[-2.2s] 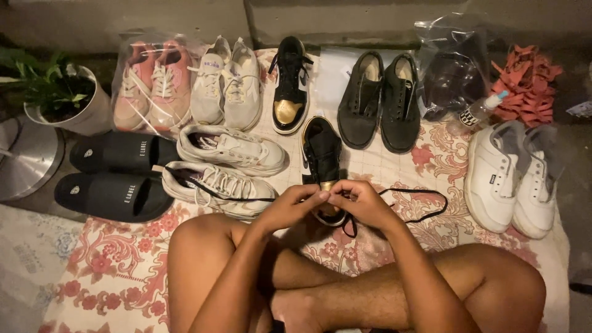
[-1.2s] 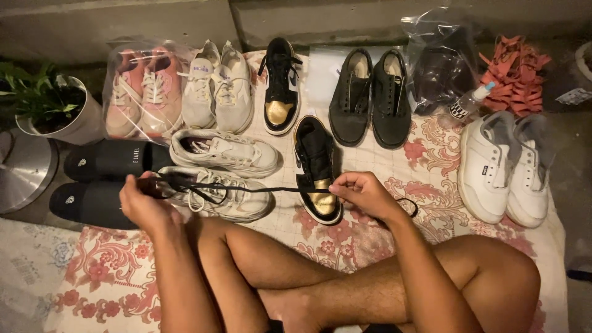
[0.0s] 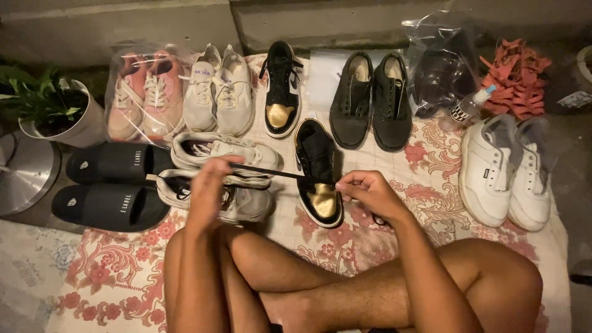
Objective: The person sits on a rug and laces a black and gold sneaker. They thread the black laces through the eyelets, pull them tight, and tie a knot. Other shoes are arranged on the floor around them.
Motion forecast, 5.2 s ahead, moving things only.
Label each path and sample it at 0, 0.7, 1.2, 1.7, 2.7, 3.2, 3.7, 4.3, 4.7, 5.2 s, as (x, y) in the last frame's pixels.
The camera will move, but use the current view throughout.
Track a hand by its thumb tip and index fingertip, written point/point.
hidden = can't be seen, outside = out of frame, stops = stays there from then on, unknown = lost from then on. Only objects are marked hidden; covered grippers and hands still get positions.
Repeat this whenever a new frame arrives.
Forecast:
black shoelace: (261, 171) (246, 194) (245, 202) (237, 204) (230, 203) (231, 205) (347, 195) stops
left hand: (222, 164)/(231, 175) (119, 197)/(124, 198) (328, 204)/(330, 208) (325, 204)/(326, 211) (312, 190)/(315, 196) (321, 206)/(325, 209) (323, 222)/(322, 227) (324, 196)/(330, 190) (327, 198)/(335, 193) (331, 197)/(334, 191)
right hand: (340, 187)/(340, 190) (349, 193)/(345, 192) (334, 200)/(330, 190) (333, 203)/(327, 192) (326, 190)/(322, 188) (353, 176)/(352, 173) (375, 161)/(385, 161) (354, 201)/(356, 188) (355, 200)/(357, 192) (349, 198)/(352, 191)

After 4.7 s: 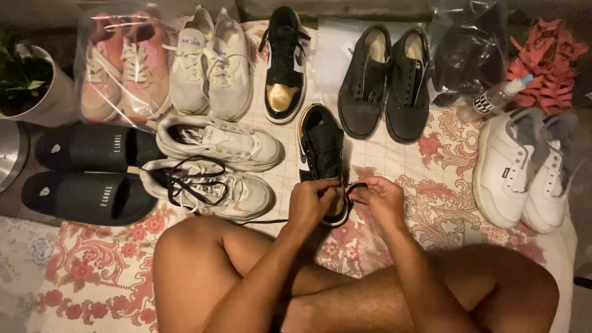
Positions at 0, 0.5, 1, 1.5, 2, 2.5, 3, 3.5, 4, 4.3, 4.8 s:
left hand: (331, 192)/(339, 185) (334, 189)/(338, 183) (338, 189)/(344, 181) (336, 186)/(338, 186) (328, 192)/(327, 183) (323, 185)/(322, 178) (315, 184)/(315, 173) (338, 188)/(334, 176) (338, 178)/(334, 175) (332, 176)/(330, 175) (327, 176)/(326, 176)
right hand: (360, 191)/(362, 182) (353, 189)/(357, 181) (353, 192)/(356, 184) (352, 189)/(355, 179) (353, 185)/(354, 177) (350, 186)/(350, 178) (347, 188)/(349, 179) (349, 191)/(344, 182) (352, 195)/(345, 185) (349, 186)/(340, 181) (350, 188)/(342, 182)

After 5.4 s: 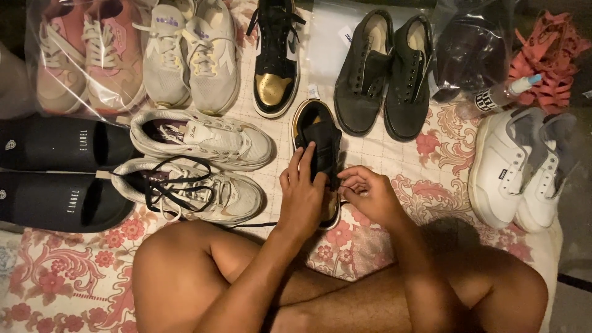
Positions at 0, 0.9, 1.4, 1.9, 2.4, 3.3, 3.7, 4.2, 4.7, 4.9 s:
black shoelace: (339, 190) (348, 204) (346, 196) (340, 196) (335, 203) (322, 185) (319, 183) (330, 191) (342, 186) (340, 190)
left hand: (329, 187)/(323, 181) (331, 190)/(330, 184) (329, 192)/(326, 184) (329, 194)/(327, 183) (326, 192)/(321, 180) (295, 169)/(291, 167) (275, 168)/(281, 170) (317, 177)/(311, 172) (336, 180)/(331, 195) (335, 198)/(330, 204)
right hand: (345, 194)/(340, 176) (348, 213)/(348, 215) (348, 206)/(347, 197) (348, 193)/(344, 193) (338, 208)/(333, 211) (340, 210)/(343, 196) (340, 205)/(343, 189) (348, 194)/(343, 190) (363, 176)/(354, 170) (363, 183)/(354, 176)

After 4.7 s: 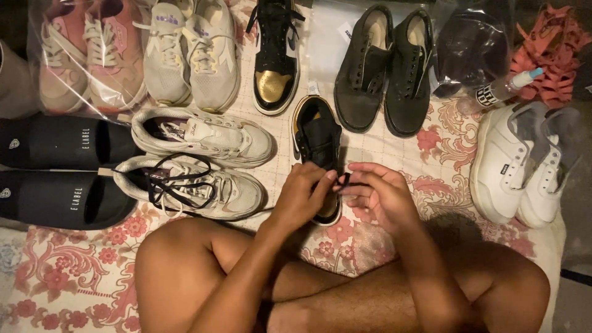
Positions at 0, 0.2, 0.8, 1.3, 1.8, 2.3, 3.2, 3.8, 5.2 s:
black shoelace: (340, 181) (338, 186) (318, 181) (319, 183) (345, 170) (334, 175) (316, 184) (324, 196) (342, 198)
left hand: (334, 175)/(329, 190) (333, 193)/(328, 200) (316, 227)/(318, 233) (327, 236)/(325, 238) (320, 230)/(316, 233) (301, 188)/(294, 203) (306, 188)/(309, 193) (296, 209)/(296, 218) (299, 208)/(296, 217)
right hand: (361, 172)/(353, 166) (362, 179)/(353, 172) (326, 186)/(328, 180) (320, 172)/(321, 170) (371, 150)/(368, 164) (354, 158)/(353, 165) (324, 190)/(315, 183) (354, 191)/(346, 193) (391, 201)/(389, 200)

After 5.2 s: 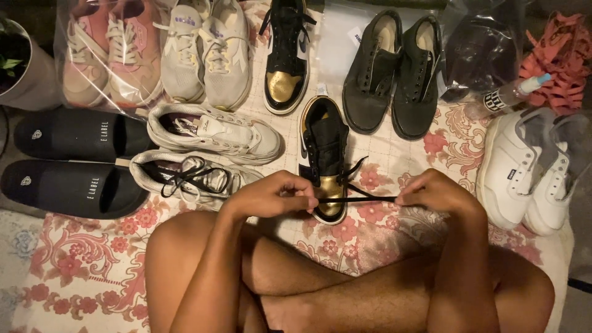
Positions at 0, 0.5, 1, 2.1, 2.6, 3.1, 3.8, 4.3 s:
black shoelace: (353, 199) (338, 195) (349, 199) (338, 187) (342, 183) (338, 200) (373, 198) (376, 202)
left hand: (312, 205)/(309, 214) (332, 209)/(331, 213) (335, 210)/(333, 215) (329, 198)/(330, 203) (326, 197)/(325, 201) (317, 208)/(321, 213) (304, 206)/(306, 210) (292, 210)/(293, 214)
right hand: (402, 204)/(400, 203) (352, 211)/(340, 185) (363, 206)/(359, 208) (337, 183)/(328, 163) (328, 191)/(328, 194) (344, 204)/(347, 206) (406, 198)/(403, 200) (428, 197)/(438, 198)

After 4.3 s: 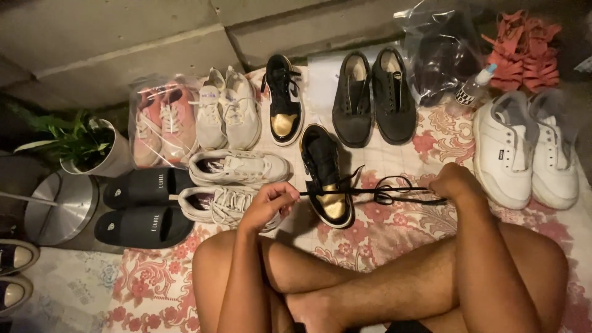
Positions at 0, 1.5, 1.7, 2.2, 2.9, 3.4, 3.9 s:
black shoelace: (372, 191) (372, 196) (373, 196) (376, 196) (384, 193) (379, 196) (378, 194)
left hand: (294, 196)/(296, 200) (310, 207)/(315, 207) (297, 207)/(308, 188) (325, 209)/(326, 203) (308, 197)/(309, 192) (305, 195)/(307, 197) (310, 192)/(311, 195)
right hand: (430, 186)/(443, 187) (326, 217)/(327, 219) (330, 216)/(331, 217) (328, 211)/(333, 211) (342, 196)/(336, 198) (327, 192)/(322, 181) (318, 184)/(317, 180)

